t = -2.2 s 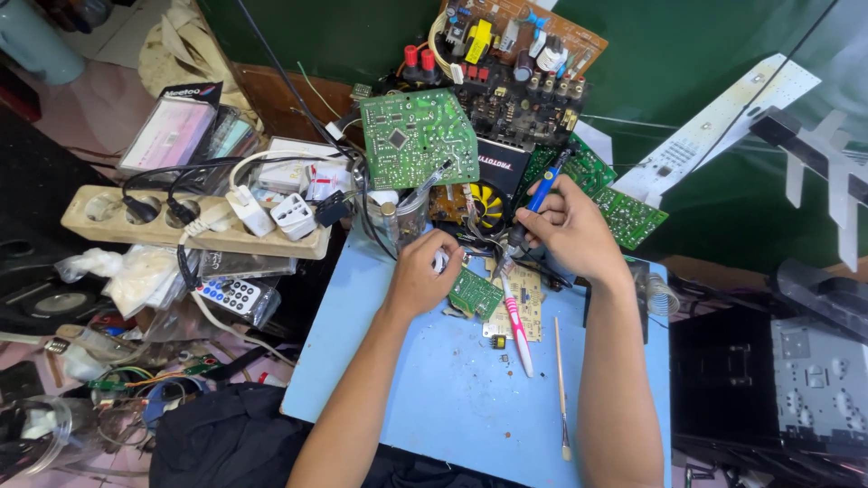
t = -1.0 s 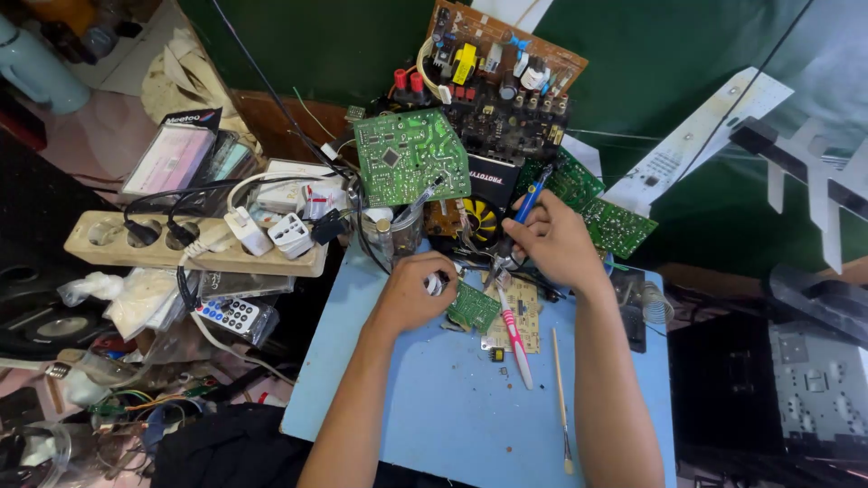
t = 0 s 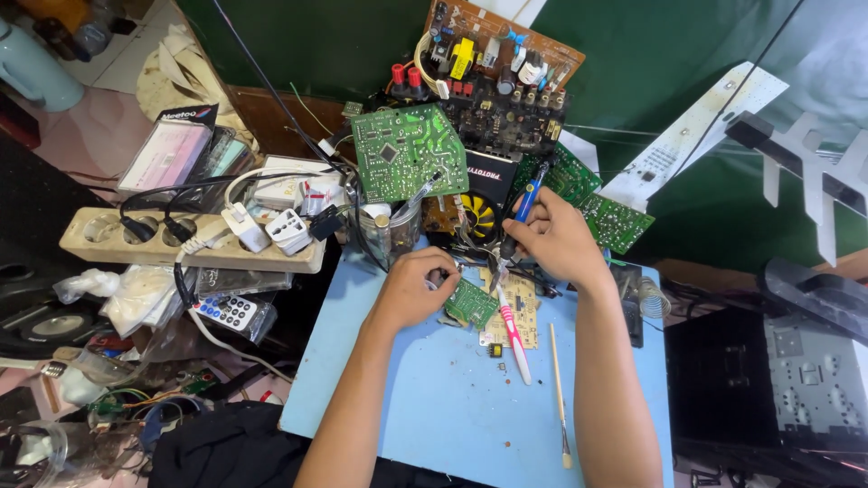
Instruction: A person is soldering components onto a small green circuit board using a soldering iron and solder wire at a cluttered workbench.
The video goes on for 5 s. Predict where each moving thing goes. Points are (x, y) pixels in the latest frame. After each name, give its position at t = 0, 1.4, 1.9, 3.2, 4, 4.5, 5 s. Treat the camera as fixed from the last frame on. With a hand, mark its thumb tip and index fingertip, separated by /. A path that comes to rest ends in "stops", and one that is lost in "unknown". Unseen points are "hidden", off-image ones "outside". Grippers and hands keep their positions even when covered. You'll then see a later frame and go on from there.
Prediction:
left hand: (453, 278)/(455, 279) (243, 197)/(226, 189) (226, 196)/(232, 192) (241, 201)/(232, 200) (410, 263)/(416, 261) (436, 298)/(441, 274) (450, 281)/(456, 264)
right hand: (510, 231)/(516, 218) (509, 227)/(516, 214) (511, 226)/(517, 214) (516, 226)/(521, 212) (515, 226)/(521, 212) (523, 224)/(527, 210) (527, 224)/(530, 209)

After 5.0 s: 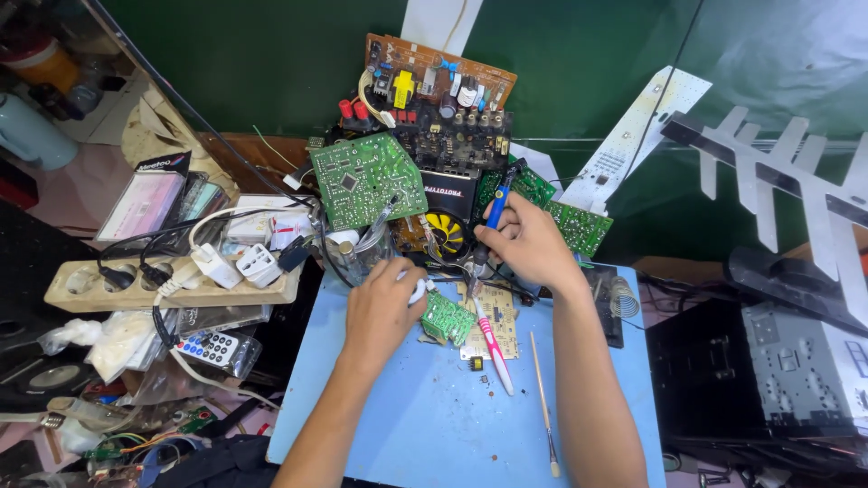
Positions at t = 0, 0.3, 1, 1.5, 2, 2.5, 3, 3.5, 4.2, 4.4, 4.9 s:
blue soldering iron: (492, 218) (490, 218) (495, 217) (492, 217) (481, 222) (480, 222) (478, 223) stops
white solder wire spool: (415, 287) (415, 268) (429, 279) (408, 274) (406, 293) (400, 290) (402, 297) stops
left hand: (417, 296)/(421, 279) (424, 281)/(427, 267) (411, 249)/(432, 275) (426, 257)/(431, 266) (427, 276)/(414, 284) (429, 290)/(411, 289) (417, 301)/(410, 296) stops
right hand: (483, 234)/(486, 219) (482, 234)/(485, 220) (485, 231)/(489, 218) (483, 231)/(486, 219) (473, 235)/(476, 223) (469, 234)/(478, 228) (467, 229)/(474, 228) stops

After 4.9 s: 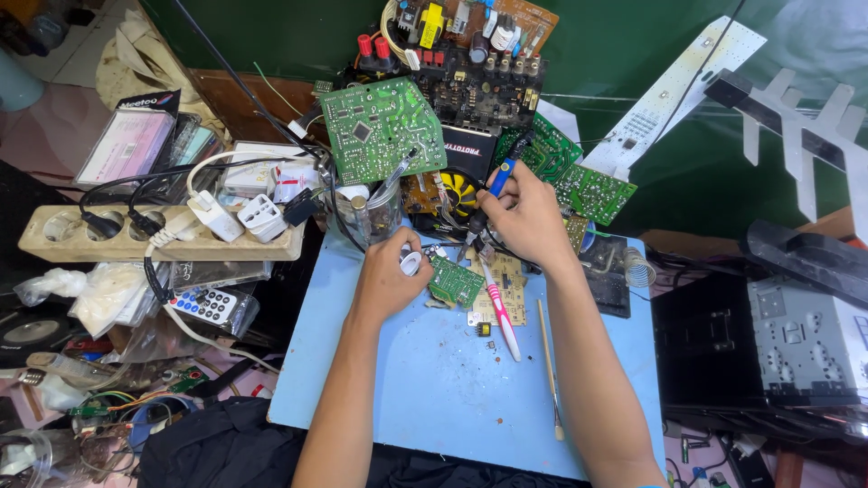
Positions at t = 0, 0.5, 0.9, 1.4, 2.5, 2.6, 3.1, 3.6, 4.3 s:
blue soldering iron: (494, 190) (494, 189) (494, 189) (495, 188) (535, 204) (542, 214) (539, 227) (550, 246) (530, 240)
left hand: (422, 261)/(417, 257) (423, 262)/(417, 257) (422, 261)/(416, 257) (423, 261)/(415, 258) (424, 264)/(417, 261) (423, 265)/(416, 264) (426, 262)/(418, 261) (426, 272)/(444, 255) (423, 253)/(427, 253)
right hand: (487, 196)/(489, 189) (486, 194)/(489, 189) (484, 195)/(490, 189) (486, 195)/(490, 189) (529, 194)/(542, 191) (534, 205)/(545, 202) (532, 221)/(543, 209) (546, 234)/(560, 224) (534, 230)/(536, 225)

